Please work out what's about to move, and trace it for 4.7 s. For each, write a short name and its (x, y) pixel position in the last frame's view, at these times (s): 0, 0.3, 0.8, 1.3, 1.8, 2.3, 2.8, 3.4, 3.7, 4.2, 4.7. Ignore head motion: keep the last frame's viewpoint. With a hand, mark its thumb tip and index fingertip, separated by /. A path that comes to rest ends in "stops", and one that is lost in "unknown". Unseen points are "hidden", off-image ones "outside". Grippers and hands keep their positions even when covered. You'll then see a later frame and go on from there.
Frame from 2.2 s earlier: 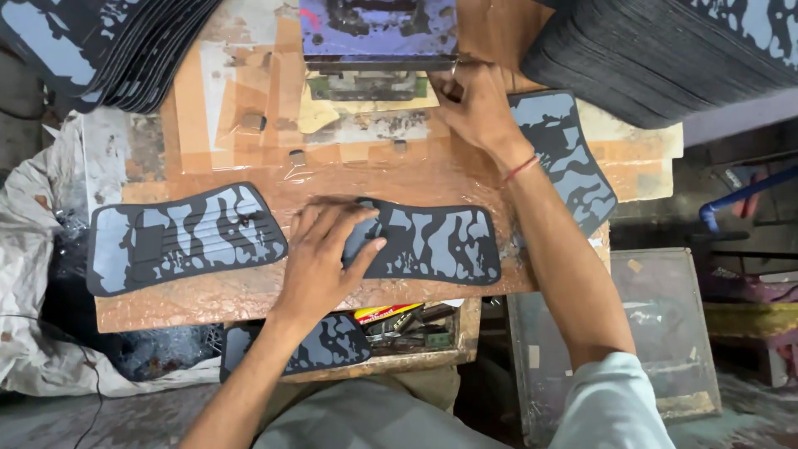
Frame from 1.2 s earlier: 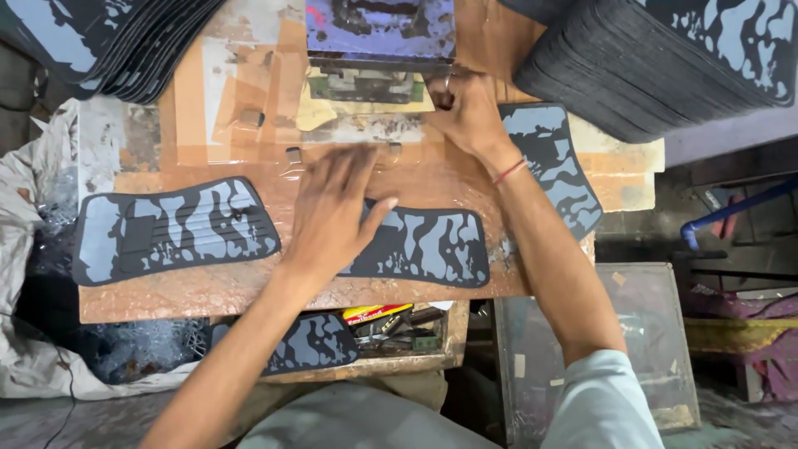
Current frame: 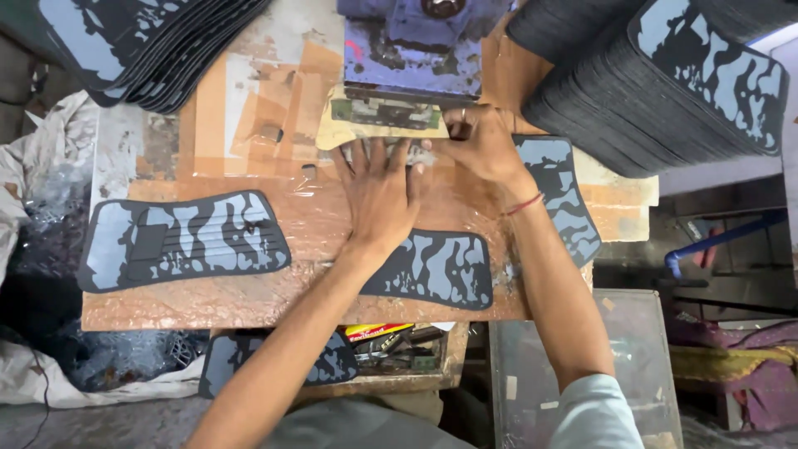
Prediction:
left hand: (420, 166)/(405, 133) (429, 162)/(409, 128) (430, 165)/(407, 129) (431, 166)/(402, 122) (439, 184)/(400, 132) (441, 192)/(403, 138) (448, 190)/(405, 131) (451, 182)/(401, 125) (458, 180)/(408, 124) (433, 186)/(392, 136) (442, 210)/(417, 146)
right hand: (425, 142)/(431, 135) (431, 131)/(443, 130) (434, 129)/(452, 130) (433, 117)/(448, 110) (435, 127)/(449, 122) (437, 146)/(462, 136) (436, 144)/(447, 124) (438, 128)/(446, 112) (440, 131)/(446, 114) (491, 182)/(490, 182) (410, 357)/(406, 339)

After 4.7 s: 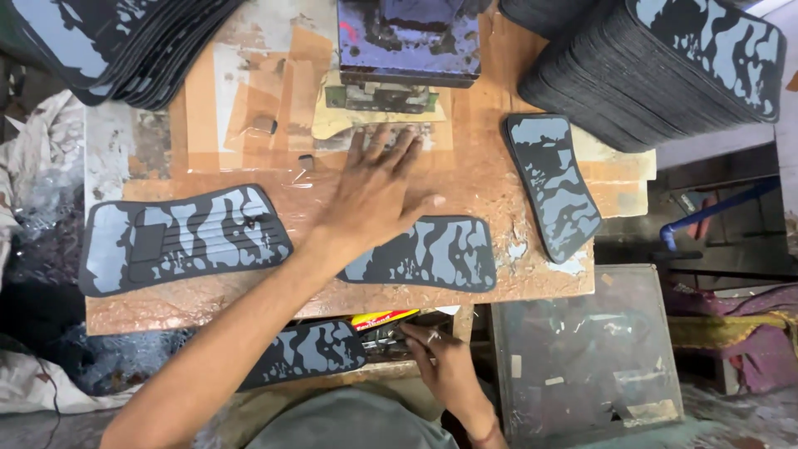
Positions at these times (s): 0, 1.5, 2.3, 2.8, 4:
camouflage-print pad: (185, 238) (185, 238) (196, 231) (131, 251) (119, 61)
camouflage-print pad: (414, 252) (349, 128) (369, 120) (369, 120) (368, 152)
left hand: (439, 200)/(411, 137) (324, 203)/(294, 148) (223, 227)/(154, 176) (64, 282)/(41, 276) (309, 158)/(290, 171)
right hand: (411, 347)/(407, 330) (332, 208)/(344, 148) (424, 298)/(426, 270) (431, 296)/(432, 276) (489, 307)/(496, 301)

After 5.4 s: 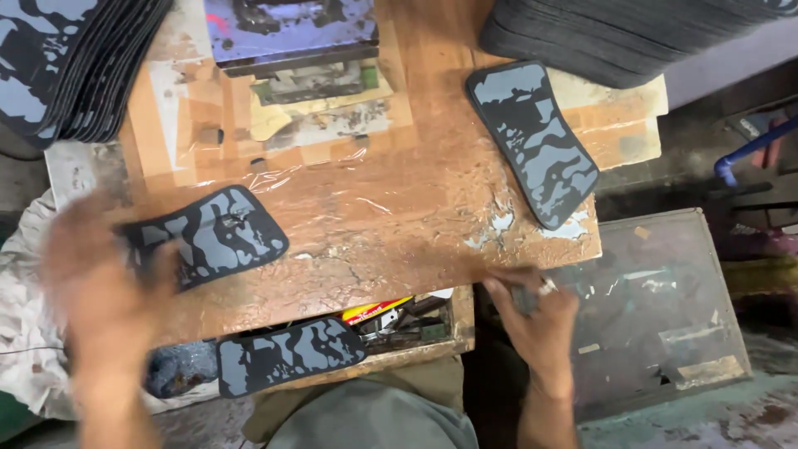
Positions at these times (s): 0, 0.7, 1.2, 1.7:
camouflage-print pad: (202, 239) (138, 197) stops
wooden tool drawer: (369, 338) (369, 338) (369, 338) (333, 298)
left hand: (194, 244)/(142, 196) (394, 152)/(358, 93) (377, 162)/(359, 97) (167, 231)/(173, 238)
right hand: (486, 278)/(493, 271) (445, 225)/(450, 217) (432, 289)/(434, 276) (385, 296)/(383, 285)

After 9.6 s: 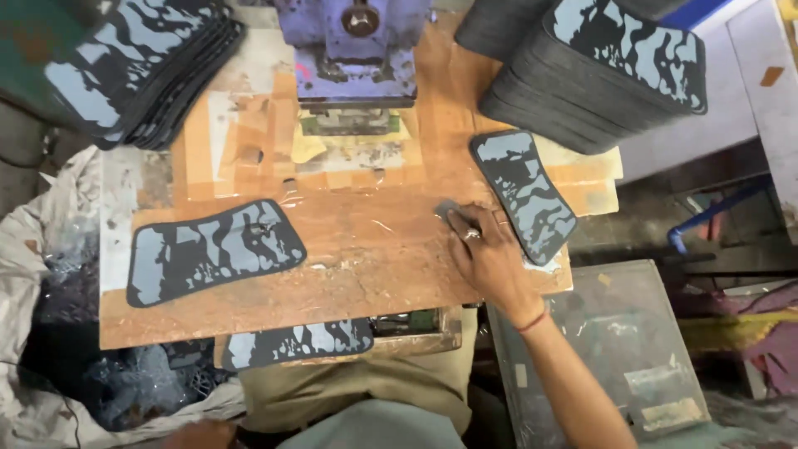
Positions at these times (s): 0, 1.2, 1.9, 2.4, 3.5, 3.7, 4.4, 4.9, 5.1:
scraper with red handle: (454, 216) hidden hidden (410, 182) hidden hidden hidden (421, 207) (423, 205)
right hand: (453, 239)/(450, 217) (413, 197)/(407, 166) (412, 189)/(398, 160) (419, 185)/(418, 172) (420, 185)/(413, 163) (418, 189)/(414, 166) (418, 188)/(412, 166) (423, 199)/(413, 166) (419, 177)/(417, 155)

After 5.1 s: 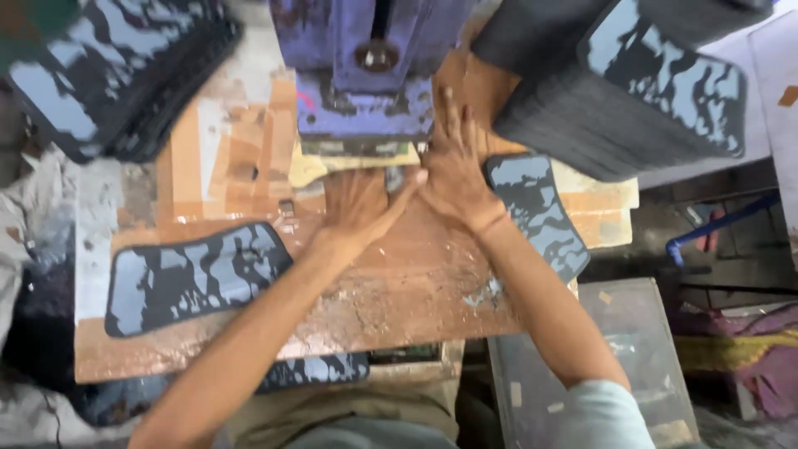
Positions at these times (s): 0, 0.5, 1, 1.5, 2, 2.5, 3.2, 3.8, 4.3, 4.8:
camouflage-print pad: (197, 277) (197, 277) (197, 277) (197, 277) (197, 277) (197, 277) (197, 277) (197, 277) (162, 282) (171, 266)
camouflage-print pad: (537, 218) (537, 218) (537, 218) (537, 218) (537, 218) (537, 218) (537, 218) (529, 182) (372, 246) (374, 138)
scraper with red handle: (412, 201) (416, 194) (419, 200) (427, 221) (436, 243) (434, 233) (417, 292) (404, 338) stops
left hand: (424, 178)/(394, 146) (430, 210)/(392, 151) (434, 215)/(392, 153) (433, 185)/(392, 139) (362, 270)/(343, 211) (369, 256)/(345, 202) (430, 205)/(400, 144) (364, 196)/(319, 145) (227, 284)/(191, 221) (314, 216)/(297, 159)
right hand: (408, 166)/(404, 140) (414, 186)/(416, 157) (418, 189)/(407, 154) (411, 166)/(413, 146) (428, 267)/(438, 230) (428, 257)/(434, 233) (416, 349)/(409, 334) (514, 207)/(539, 186) (369, 315)/(373, 266) (323, 227)/(336, 163)

